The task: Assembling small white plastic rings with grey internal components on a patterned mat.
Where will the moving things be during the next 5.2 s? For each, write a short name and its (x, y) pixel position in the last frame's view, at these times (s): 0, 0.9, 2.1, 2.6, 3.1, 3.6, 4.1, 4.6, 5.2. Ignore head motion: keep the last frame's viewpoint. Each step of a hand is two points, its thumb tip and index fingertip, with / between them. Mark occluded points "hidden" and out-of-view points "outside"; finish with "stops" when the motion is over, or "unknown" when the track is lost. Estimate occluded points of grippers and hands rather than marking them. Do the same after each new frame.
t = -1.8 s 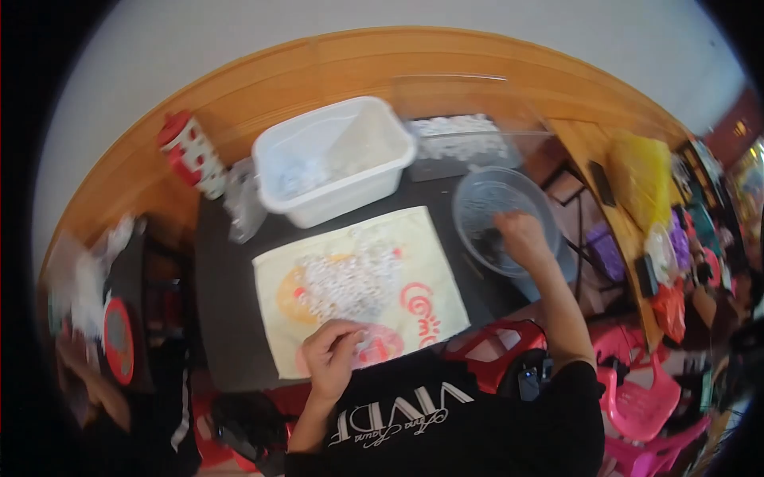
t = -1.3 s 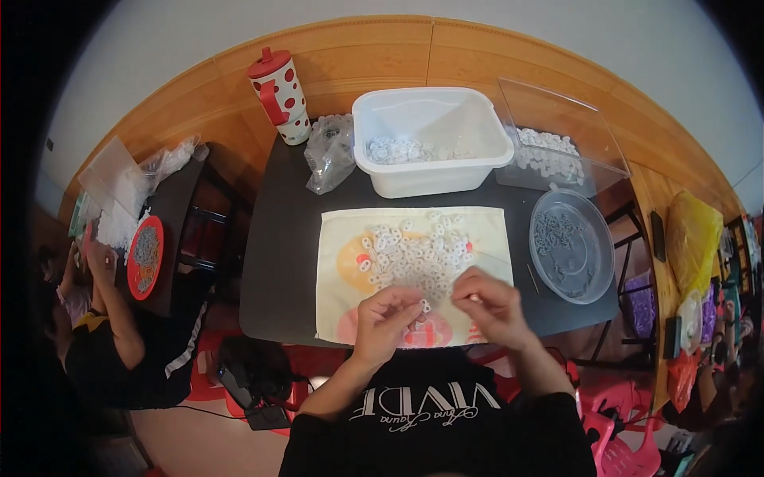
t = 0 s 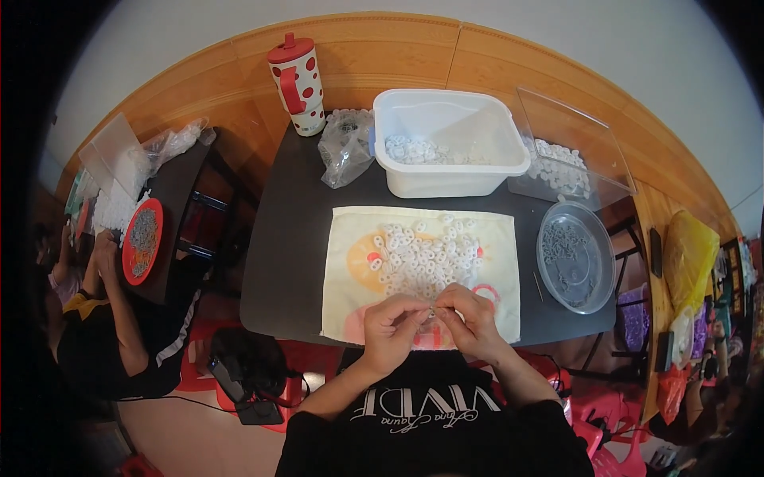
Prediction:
small white plastic ring: (430, 315) (436, 307) (442, 322) (435, 322) (432, 317) (441, 317) (443, 319) stops
small white plastic ring: hidden hidden hidden hidden hidden hidden (469, 302) (447, 307) (441, 314)
left hand: (425, 311)/(427, 304) (431, 315)/(437, 303) (435, 324)/(442, 314) (427, 324)/(433, 318) (421, 317)/(427, 309) (429, 318)/(435, 313) (433, 322)/(438, 315) (436, 325)/(444, 299) (434, 327)/(444, 302)
right hand: (439, 310)/(439, 307) (446, 306)/(445, 303) (450, 323)/(454, 311) (461, 302)/(461, 300) (457, 311)/(460, 304) (462, 313)/(464, 307) (471, 311)/(473, 305) (455, 310)/(455, 306) (451, 316)/(451, 312)

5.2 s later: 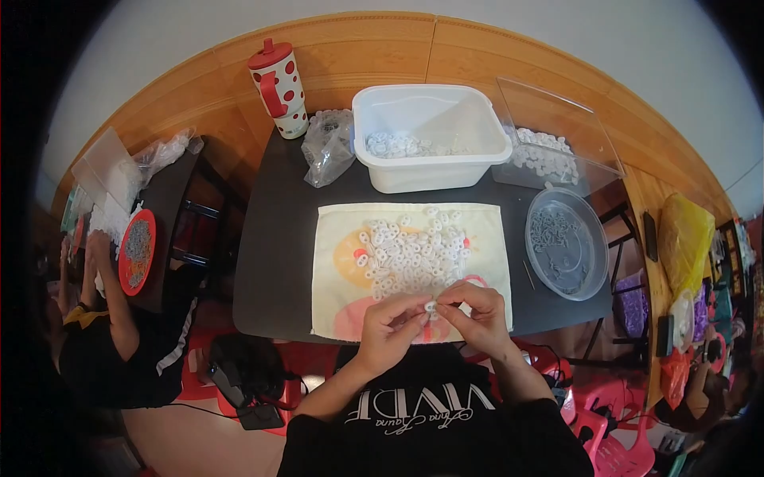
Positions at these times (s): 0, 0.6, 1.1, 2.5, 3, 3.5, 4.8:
left hand: (423, 320)/(431, 295) (422, 313)/(430, 296) (421, 312)/(430, 295) (416, 309)/(431, 280) (418, 310)/(431, 279) (419, 313)/(428, 292) (422, 320)/(427, 307)
right hand: (440, 308)/(440, 304) (436, 314)/(436, 302) (439, 309)/(438, 302) (442, 310)/(439, 305) (441, 309)/(437, 304) (444, 312)/(438, 307) (564, 155)/(564, 154)

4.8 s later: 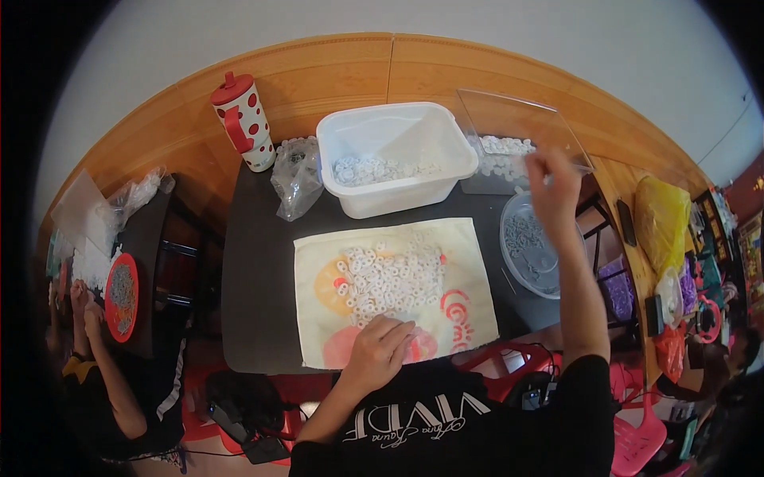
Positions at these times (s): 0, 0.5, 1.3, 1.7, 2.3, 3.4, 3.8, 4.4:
right hand: (529, 161)/(529, 160) (433, 281)/(428, 275) (430, 280)/(427, 275) (425, 292)/(424, 286) (425, 285)/(422, 283) (536, 257)/(534, 252) (518, 259)/(517, 258) (433, 311)/(428, 305)

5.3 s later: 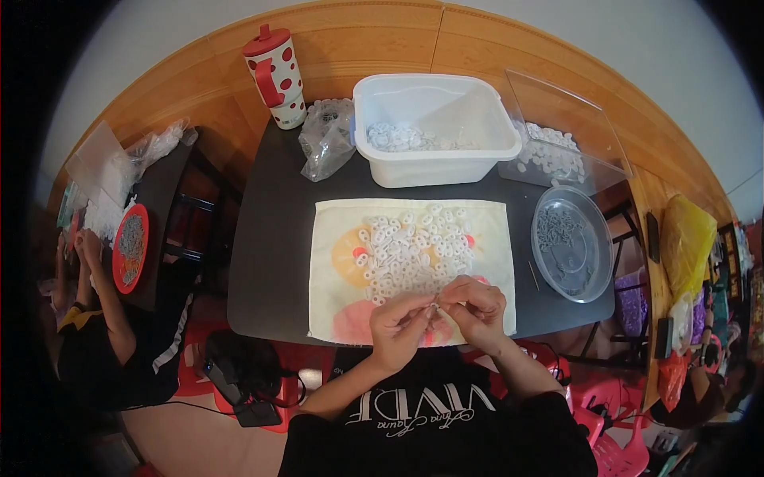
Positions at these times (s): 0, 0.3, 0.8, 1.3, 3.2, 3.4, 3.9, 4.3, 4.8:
small white plastic ring: (433, 306) (435, 305) (437, 304) (435, 303) (419, 293) (420, 295) (423, 298) (428, 300) (435, 300)
left hand: (428, 309)/(433, 297) (429, 310)/(432, 293) (431, 310)/(433, 287) (431, 310)/(433, 289) (410, 298)/(407, 279) (412, 301)/(410, 280) (417, 303)/(418, 289) (421, 305)/(422, 294) (427, 306)/(430, 298)
right hand: (446, 305)/(442, 302) (447, 305)/(443, 296) (446, 296)/(437, 288) (442, 301)/(434, 286) (439, 289)/(434, 275) (442, 281)/(437, 273) (482, 292)/(480, 287) (477, 290)/(474, 281) (463, 292)/(464, 285)

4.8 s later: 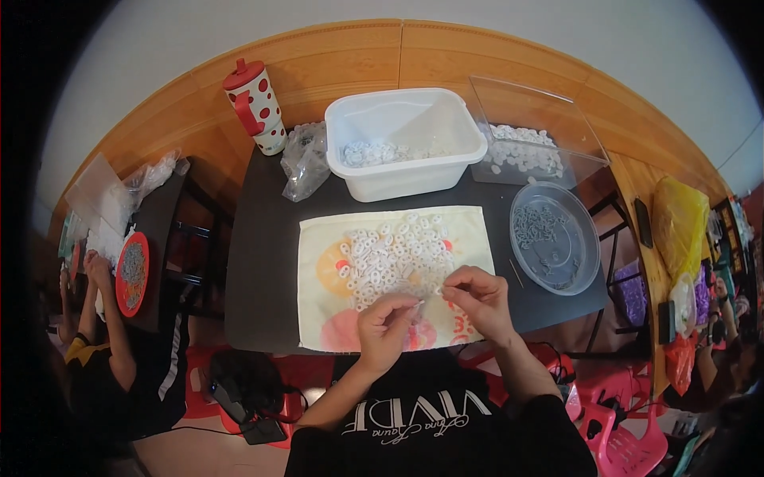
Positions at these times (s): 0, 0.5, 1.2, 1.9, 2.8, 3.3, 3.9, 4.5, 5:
small white plastic ring: (419, 304) (421, 308) (418, 313) (418, 316) (422, 319) (421, 323) (419, 322) hidden hidden
small white plastic ring: (439, 290) (421, 294) (418, 302) (419, 312) (422, 317) (421, 322) (419, 322) hidden hidden
left hand: (413, 311)/(414, 303) (415, 313)/(413, 288) (414, 313)/(417, 293) (412, 320)/(418, 302) (413, 327)/(420, 316) (410, 334)/(421, 321) (413, 329)/(421, 308) stops
right hand: (445, 294)/(445, 287) (429, 296)/(427, 292) (427, 304)/(426, 300) (428, 312)/(425, 307) (432, 327)/(430, 324) (435, 334)/(429, 328) (432, 329)/(431, 325) (477, 205)/(478, 203) (427, 284)/(423, 277)

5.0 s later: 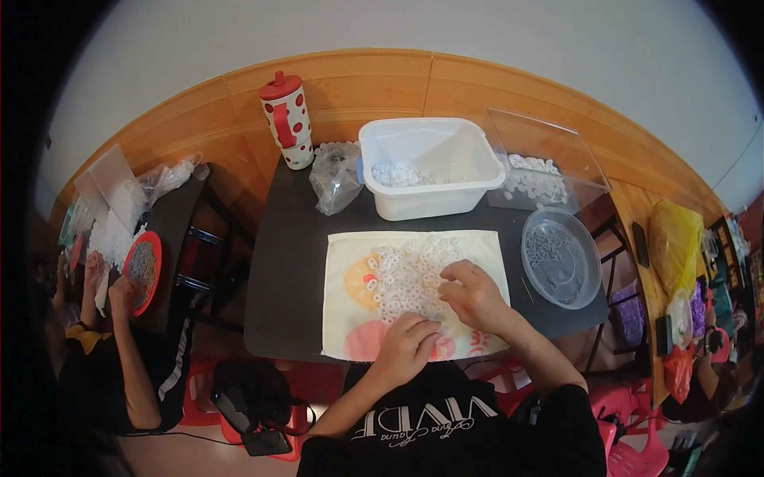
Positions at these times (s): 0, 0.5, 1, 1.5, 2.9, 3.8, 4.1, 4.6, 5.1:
small grey pin: hidden hidden hidden hidden (448, 321) (447, 321) (447, 322) (448, 319) (433, 307)
left hand: (435, 336)/(438, 325) (427, 325)/(430, 316) (428, 341)/(445, 324) (425, 338)/(438, 320) (368, 300)/(375, 286) (387, 312)/(386, 303) (390, 301)/(399, 287) (402, 295)/(406, 284) (422, 316)/(426, 308)
right hand: (447, 299)/(444, 292) (478, 316)/(478, 306) (562, 287)/(556, 282) (561, 275)/(556, 270) (453, 321)/(457, 318) (453, 321)/(456, 319) (453, 321)/(456, 319) (454, 318)/(457, 316) (436, 306)/(436, 308)

